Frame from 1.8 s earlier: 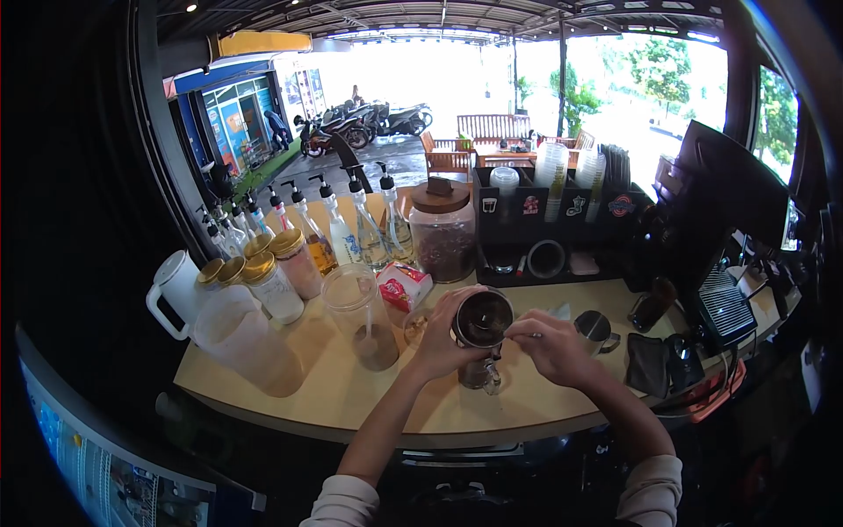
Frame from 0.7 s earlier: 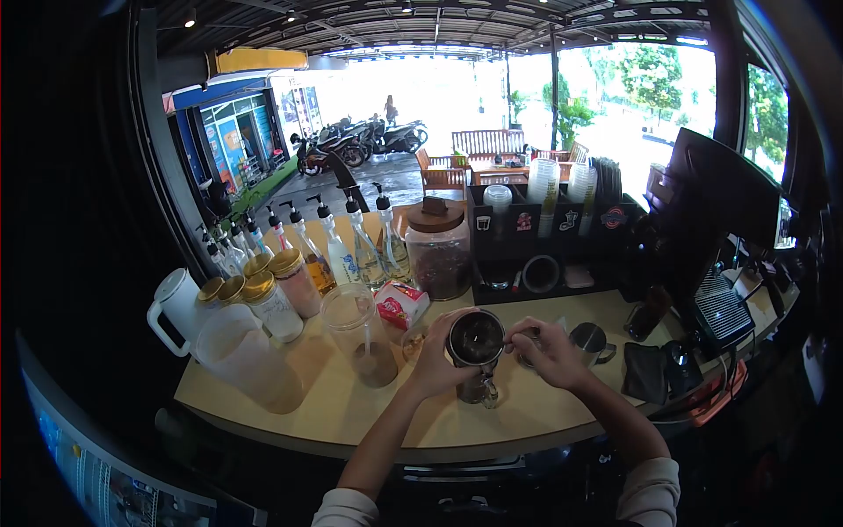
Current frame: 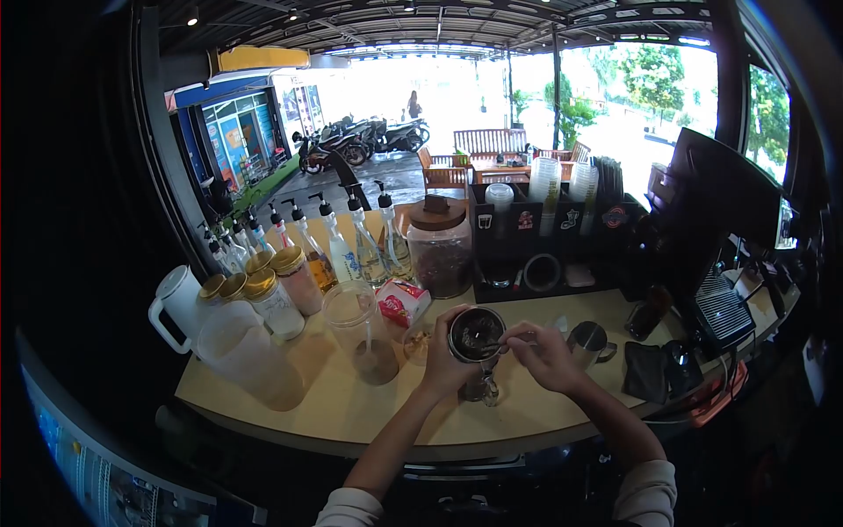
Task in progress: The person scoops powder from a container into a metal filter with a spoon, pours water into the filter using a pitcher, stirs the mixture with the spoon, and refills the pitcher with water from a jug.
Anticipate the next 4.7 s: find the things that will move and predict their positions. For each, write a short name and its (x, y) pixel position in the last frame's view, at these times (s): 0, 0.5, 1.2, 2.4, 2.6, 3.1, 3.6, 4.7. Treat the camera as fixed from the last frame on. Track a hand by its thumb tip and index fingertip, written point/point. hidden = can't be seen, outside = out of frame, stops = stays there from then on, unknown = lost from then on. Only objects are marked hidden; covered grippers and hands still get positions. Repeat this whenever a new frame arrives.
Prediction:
metal spoon: (502, 344) (505, 332) (502, 326) (505, 325) (506, 327) (499, 330) (489, 324) (456, 317)
small steel pitcher: (587, 343) (587, 343) (587, 343) (587, 343) (587, 343) (587, 343) (587, 343) (562, 322)
left hand: (499, 356)/(467, 308) (486, 359)/(469, 302) (473, 357)/(469, 304) (480, 362)/(467, 307) (488, 362)/(470, 308) (482, 368)/(463, 315) (482, 339)/(482, 323) (454, 310)/(451, 307)
right hand: (510, 341)/(504, 338) (510, 330)/(504, 331) (512, 317)/(506, 320) (514, 315)/(509, 321) (518, 312)/(516, 316) (505, 323)/(503, 323) (493, 333)/(492, 322) (590, 307)/(591, 317)

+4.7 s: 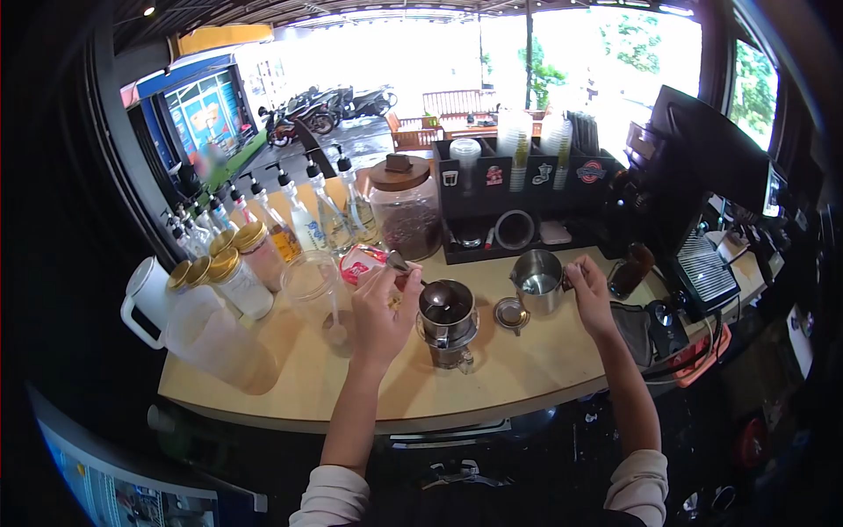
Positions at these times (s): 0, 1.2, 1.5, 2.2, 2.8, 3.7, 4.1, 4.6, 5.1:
small steel pitcher: (539, 282) (456, 247) (456, 248) (458, 250) (456, 253) (447, 252) (462, 253) (487, 262) (555, 310)
left hand: (417, 273)/(414, 270) (403, 269)/(402, 260) (405, 268)/(404, 259) (403, 269)/(403, 259) (403, 271)/(402, 259) (401, 277)/(399, 263) (402, 280)/(399, 265) (411, 286)/(412, 275) (417, 291)/(420, 281)
right hand: (569, 265)/(570, 275) (467, 237)/(487, 229) (468, 238)/(485, 226) (468, 240)/(485, 228) (465, 245)/(483, 230) (459, 241)/(475, 226) (473, 242)/(492, 232) (507, 247)/(525, 244) (580, 296)/(585, 306)

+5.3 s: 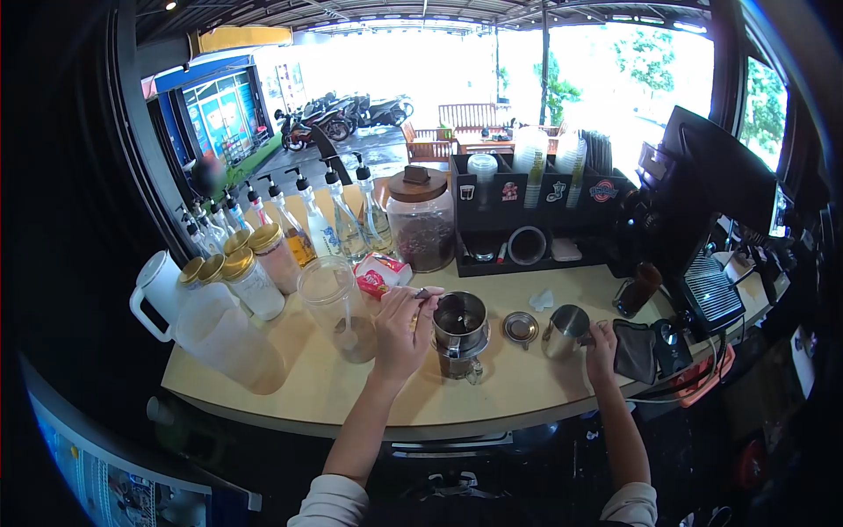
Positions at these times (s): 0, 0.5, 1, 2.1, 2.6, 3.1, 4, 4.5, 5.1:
metal coffee filter: (460, 323) (460, 323) (457, 321) (456, 319) (455, 316) (455, 305) stops
metal spoon: (432, 296) (491, 308) (478, 322) (473, 320) (482, 326) (484, 317) (485, 318) (486, 317) (488, 299)
left hand: (435, 301)/(438, 293) (474, 315)/(476, 303) (460, 340)/(437, 340) (431, 320)/(436, 334) (425, 314)/(430, 329) (423, 309)/(426, 320) (417, 294)/(414, 308) (421, 297)/(416, 309) (420, 301)/(420, 311)
right hand: (591, 325)/(594, 331) (494, 322)/(481, 283) (477, 324)/(476, 317) (478, 329)/(470, 319) (480, 331)/(474, 322) (483, 321)/(475, 315) (485, 329)/(489, 320) (485, 323)/(487, 317) (487, 299)/(485, 303)

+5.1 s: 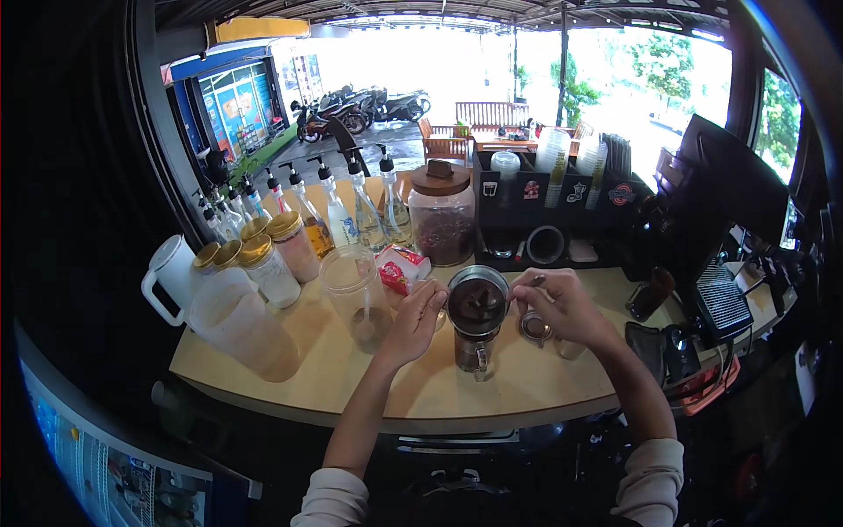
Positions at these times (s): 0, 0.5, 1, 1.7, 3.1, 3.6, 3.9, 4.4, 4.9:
metal spoon: (514, 292) (504, 291) (500, 285) (502, 294) (510, 290) (515, 289) (508, 297) (503, 299) (500, 307)
right hand: (513, 293)/(510, 296) (506, 291)/(501, 297) (507, 280)/(499, 289) (501, 296)/(499, 296) (501, 298)/(506, 302) (507, 291)/(512, 298) (501, 300)/(506, 307) (495, 304)/(494, 305) (493, 313)/(489, 314)

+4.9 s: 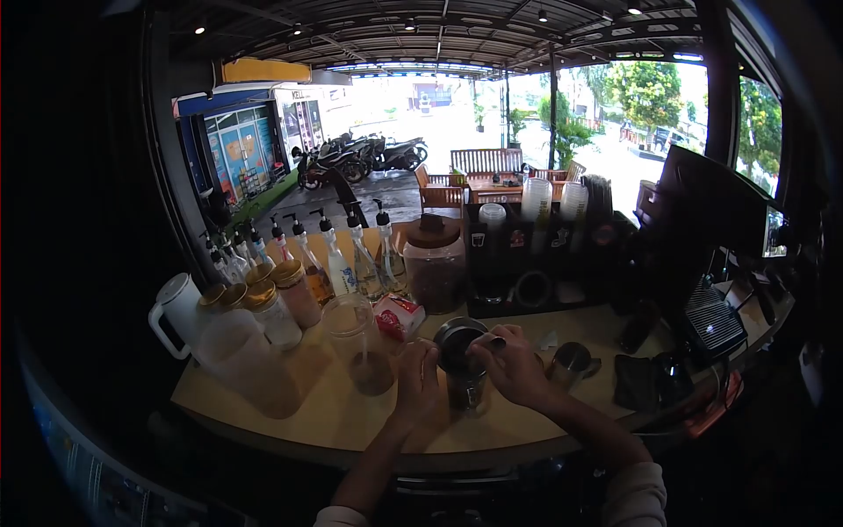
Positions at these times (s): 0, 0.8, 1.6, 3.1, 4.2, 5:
metal spoon: (483, 347) (483, 349) (482, 342) (478, 342) (544, 373) (526, 392)
right hand: (477, 352)/(474, 353) (476, 355)/(473, 353) (478, 353)/(476, 352) (478, 354)/(478, 355) (551, 379)/(546, 369) (532, 403)/(524, 397)

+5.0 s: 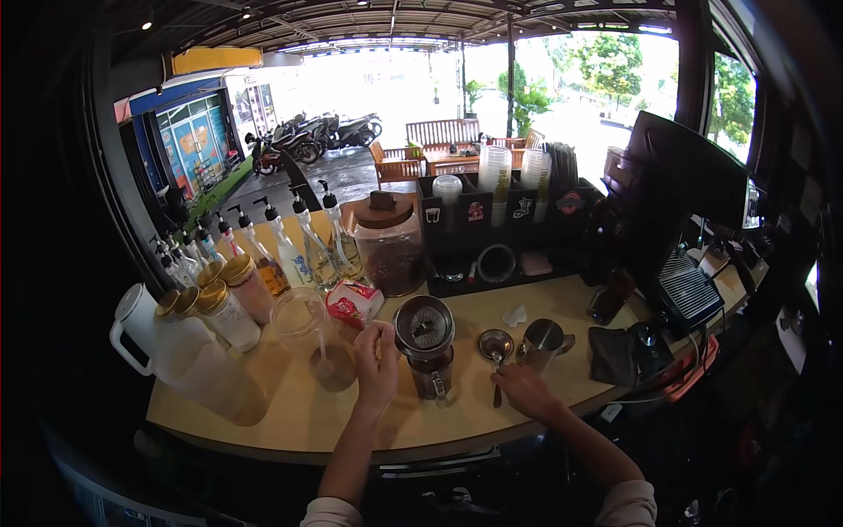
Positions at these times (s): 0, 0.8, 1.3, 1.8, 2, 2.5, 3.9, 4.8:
small steel pitcher: (540, 344) (539, 347) (510, 306) (458, 290) (450, 293) (442, 290) stops
right hand: (505, 386)/(496, 380) (563, 345)/(564, 351) (539, 294)/(547, 295) (479, 270)/(499, 266) (470, 272)/(487, 265) (457, 275)/(473, 264) (453, 272)/(467, 257) (450, 279)/(466, 263)

